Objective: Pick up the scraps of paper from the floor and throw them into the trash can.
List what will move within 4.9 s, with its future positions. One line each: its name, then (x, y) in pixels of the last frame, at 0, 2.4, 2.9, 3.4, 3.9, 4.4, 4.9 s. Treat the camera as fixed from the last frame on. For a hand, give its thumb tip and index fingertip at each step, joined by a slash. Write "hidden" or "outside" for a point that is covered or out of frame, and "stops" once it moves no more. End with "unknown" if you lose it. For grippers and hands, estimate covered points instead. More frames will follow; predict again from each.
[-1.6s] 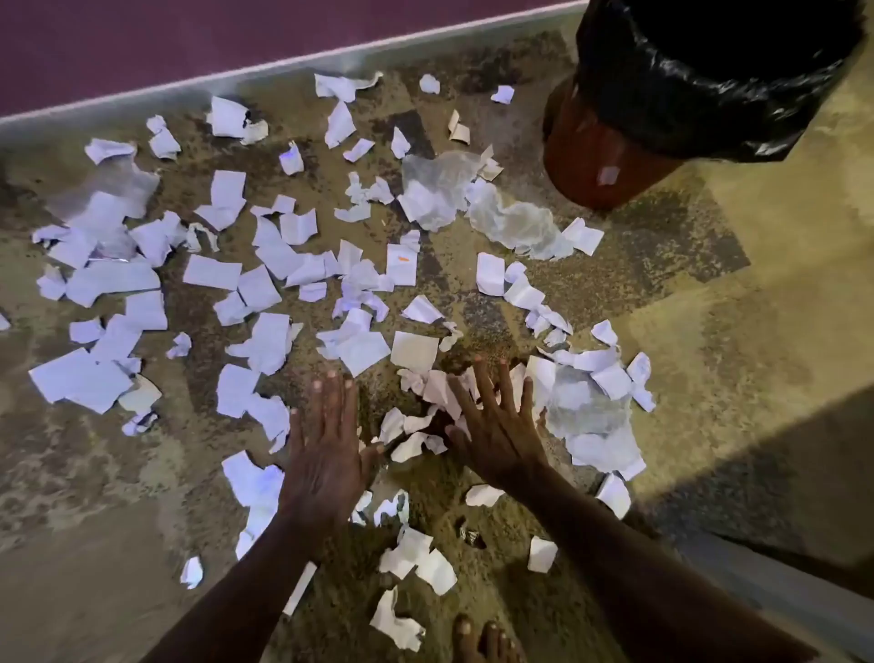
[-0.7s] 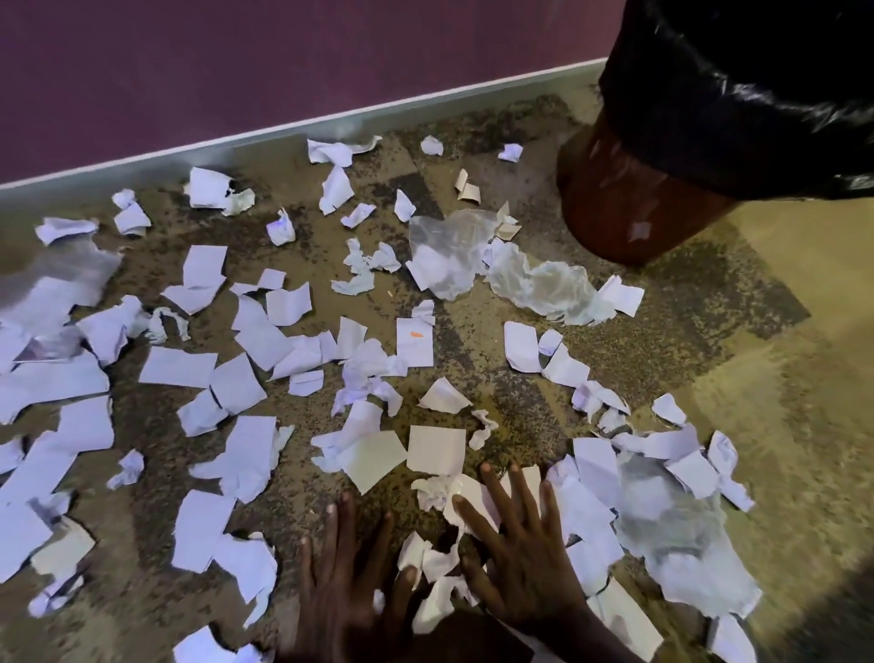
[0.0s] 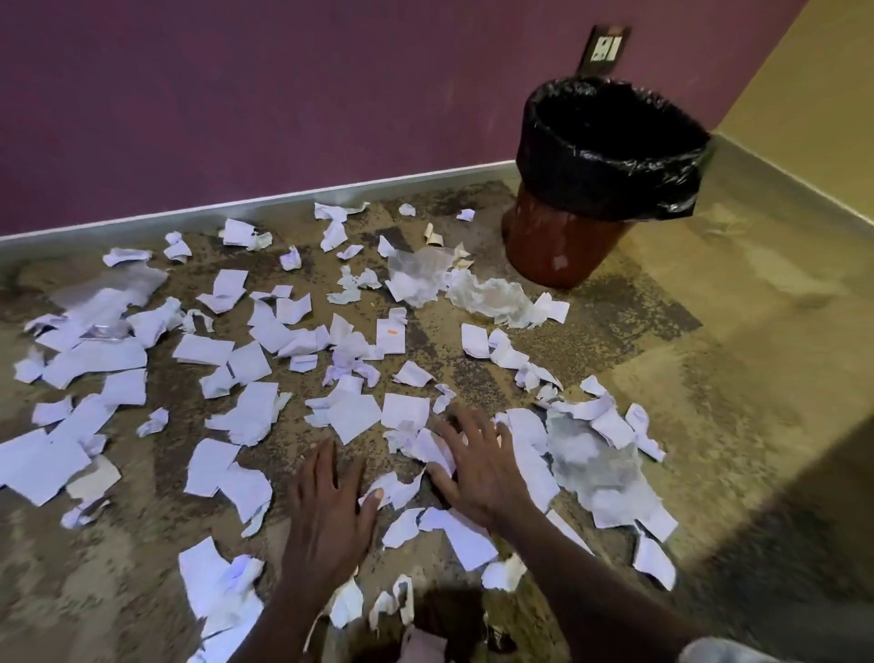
handful of white paper scraps: (471, 448) (560, 233) (623, 123) hidden hidden hidden hidden
greyish crumpled sheet with white scraps: (601, 465) (601, 465) (601, 465) (601, 465) (601, 465) (596, 471) (537, 430)
left hand: (375, 484)/(360, 464) (447, 464)/(436, 405) unknown
right hand: (433, 460)/(438, 423) (567, 245)/(573, 225) (640, 106)/(631, 103) (673, 46)/(665, 87) (568, 293)/(572, 305) (548, 470)/(568, 403) (539, 422)/(546, 412)

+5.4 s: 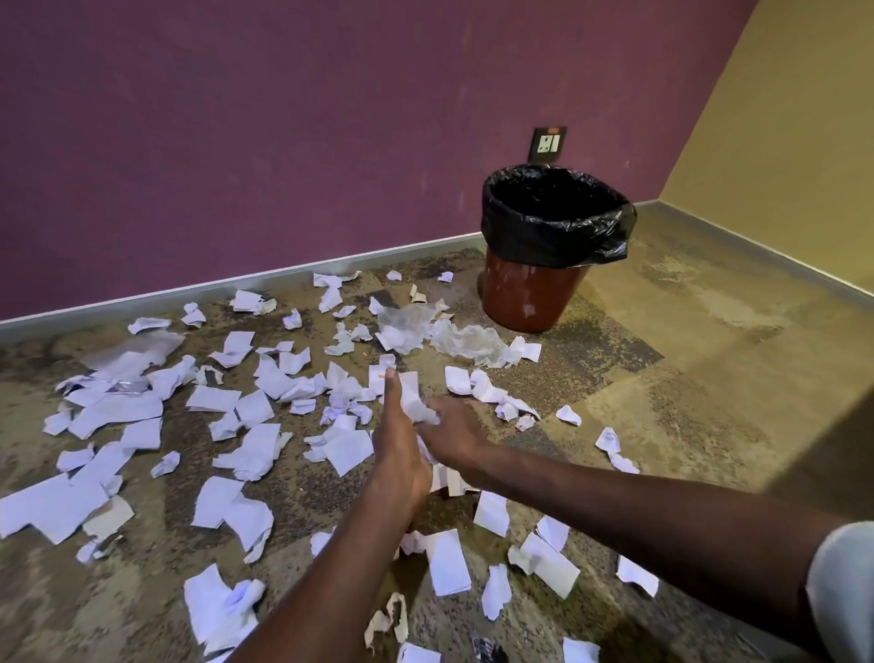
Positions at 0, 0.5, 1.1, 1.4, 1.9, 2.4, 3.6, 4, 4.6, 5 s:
greyish crumpled sheet with white scraps: (415, 403) (392, 403) (412, 403) (461, 331) (554, 173) hidden hidden hidden hidden hidden
bunch of flat white paper scraps: (457, 485) (457, 485) (457, 485) (457, 485) (457, 485) (457, 485) (482, 497) (450, 479) (443, 483) (468, 461)
left hand: (393, 371)/(421, 395) (385, 398)/(387, 392) (374, 368)/(427, 386) (428, 485)/(417, 445) (421, 451)/(426, 416) (410, 497)/(416, 452) (440, 594)/(415, 473) (439, 539)/(416, 468) (451, 511)/(430, 476) (414, 492)/(409, 473)
right hand: (417, 423)/(409, 425) (387, 385)/(399, 358) (409, 402)/(411, 390) (456, 323)/(469, 314) (552, 158)/(558, 156) (565, 231)/(560, 234) (546, 573)/(531, 463) (483, 531)/(470, 435) (446, 525)/(434, 471) (467, 484)/(459, 453)

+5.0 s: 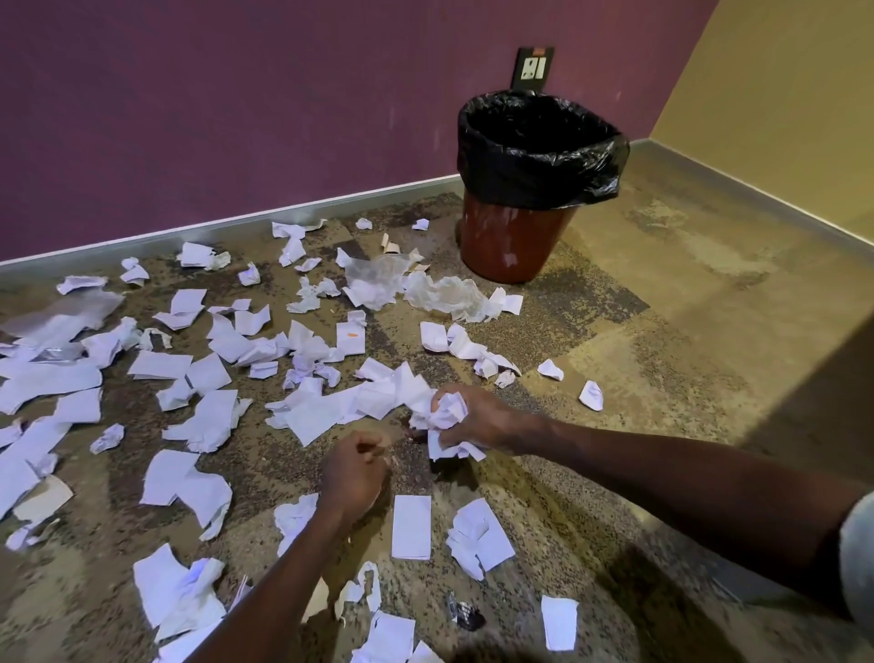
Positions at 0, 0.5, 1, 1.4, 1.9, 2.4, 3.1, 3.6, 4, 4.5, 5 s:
bunch of flat white paper scraps: (445, 421) (488, 282) (557, 84) hidden hidden hidden hidden hidden hidden hidden hidden
wad of small white paper scraps: (392, 641) (392, 641) (392, 641) (392, 641) (392, 641) (456, 533) (423, 515) (404, 518) (386, 524) (375, 514) (376, 492)
left hand: (386, 457)/(380, 437) (389, 469)/(375, 423) (374, 459)/(374, 436) (376, 454)/(375, 432) (385, 475)/(376, 434) (448, 536)/(404, 461) outside (401, 585)/(404, 574) (385, 618)/(342, 509) (382, 554)/(361, 489) (387, 529)/(355, 455)
right hand: (442, 447)/(433, 415) (480, 313)/(484, 284) (541, 104)/(549, 90) (540, 99)/(532, 105) (554, 248)/(557, 258) (598, 647)/(522, 510) (450, 574)/(432, 539) outside (454, 582)/(415, 454) (393, 550)/(368, 474) (381, 542)/(359, 451)

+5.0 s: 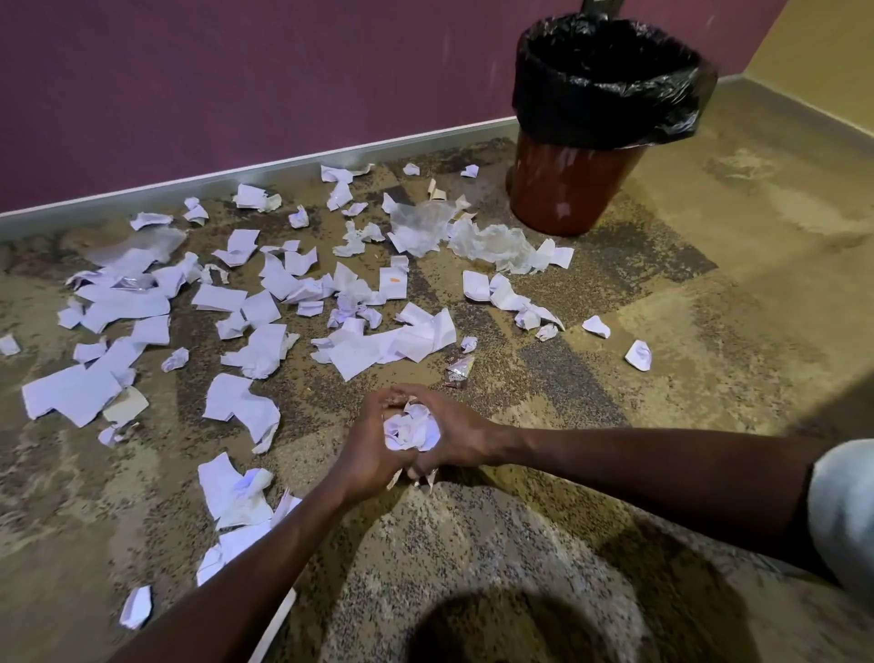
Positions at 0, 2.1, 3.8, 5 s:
bunch of torn white and ink-stained paper: (238, 502) hidden (254, 520) (356, 377)
left hand: (419, 461)/(393, 391) (398, 392)/(391, 389) (169, 545)/(128, 549) (274, 211)/(266, 216)
right hand: (413, 472)/(396, 388) (598, 43)/(607, 33) (268, 650)/(230, 597) (455, 358)/(448, 346)

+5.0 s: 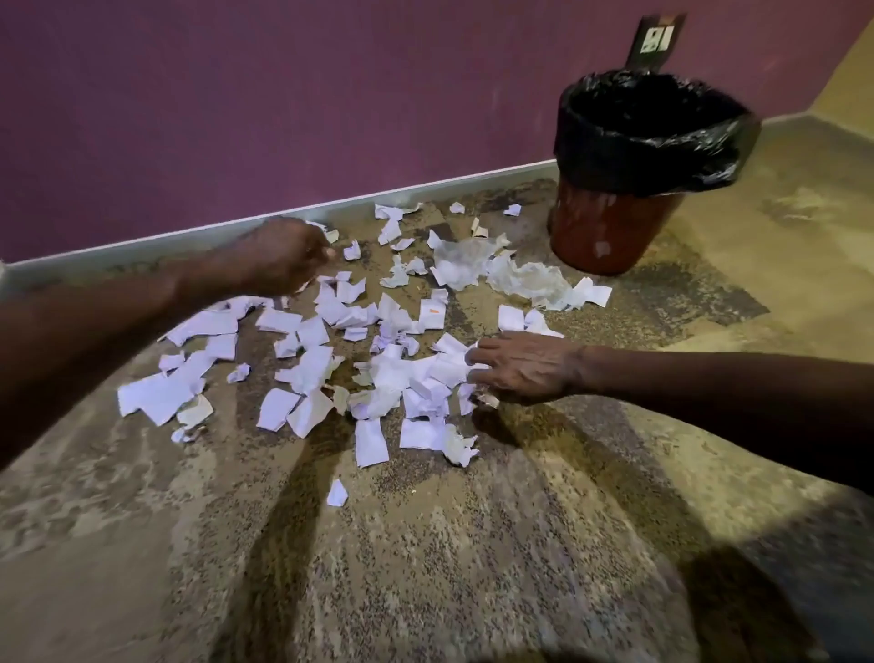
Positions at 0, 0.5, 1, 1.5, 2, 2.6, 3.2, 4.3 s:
bunch of torn white and ink-stained paper: (389, 403) (389, 403) (400, 407) (408, 384) (430, 264) (512, 208) (640, 63) hidden
left hand: (331, 252)/(324, 256) (363, 291)/(367, 282) (387, 468)/(396, 397) (376, 396)/(373, 393) (413, 249)/(415, 246) (511, 140)/(526, 159) (492, 249)/(492, 267) (479, 369)/(470, 337)
right hand: (483, 389)/(477, 377) (494, 418)/(444, 346) (415, 458)/(418, 396) (446, 383)/(445, 379) (415, 238)/(428, 267) (488, 202)/(491, 200) (649, 36)/(637, 53) (639, 379)/(666, 357)

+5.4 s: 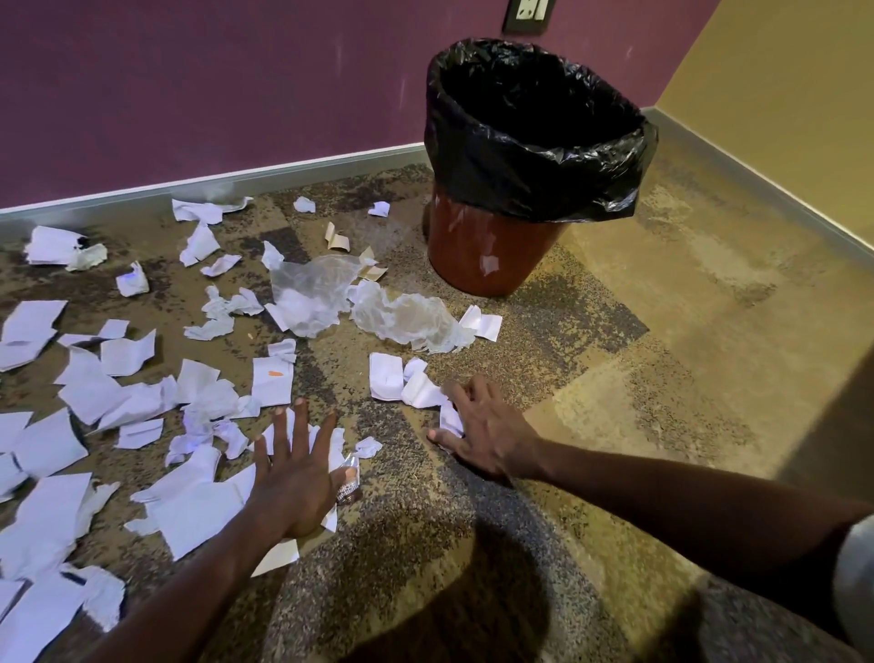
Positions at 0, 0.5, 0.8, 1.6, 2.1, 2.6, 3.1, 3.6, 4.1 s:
bunch of small crumpled paper scraps: (437, 401) (443, 372) (445, 210) hidden hidden hidden hidden hidden hidden
long crumpled tissue with paper scrap: (412, 319) (412, 319) (412, 319) (412, 319) (412, 319) (400, 317) (399, 322) (429, 62) hidden
left hand: (350, 464)/(330, 413) (350, 461)/(330, 412) (350, 462)/(329, 413) (352, 461)/(330, 411) (353, 459)/(329, 410) (352, 458)/(328, 408) (348, 453)/(331, 405) (348, 449)/(330, 408) (350, 438)/(327, 457)
right hand: (428, 430)/(445, 390) (447, 383)/(454, 384) (460, 234)/(468, 231) (511, 54)/(532, 41) (426, 256)/(430, 249) (407, 298)/(446, 282) (405, 317)/(407, 319) (450, 68)/(432, 57) (515, 74)/(546, 28)

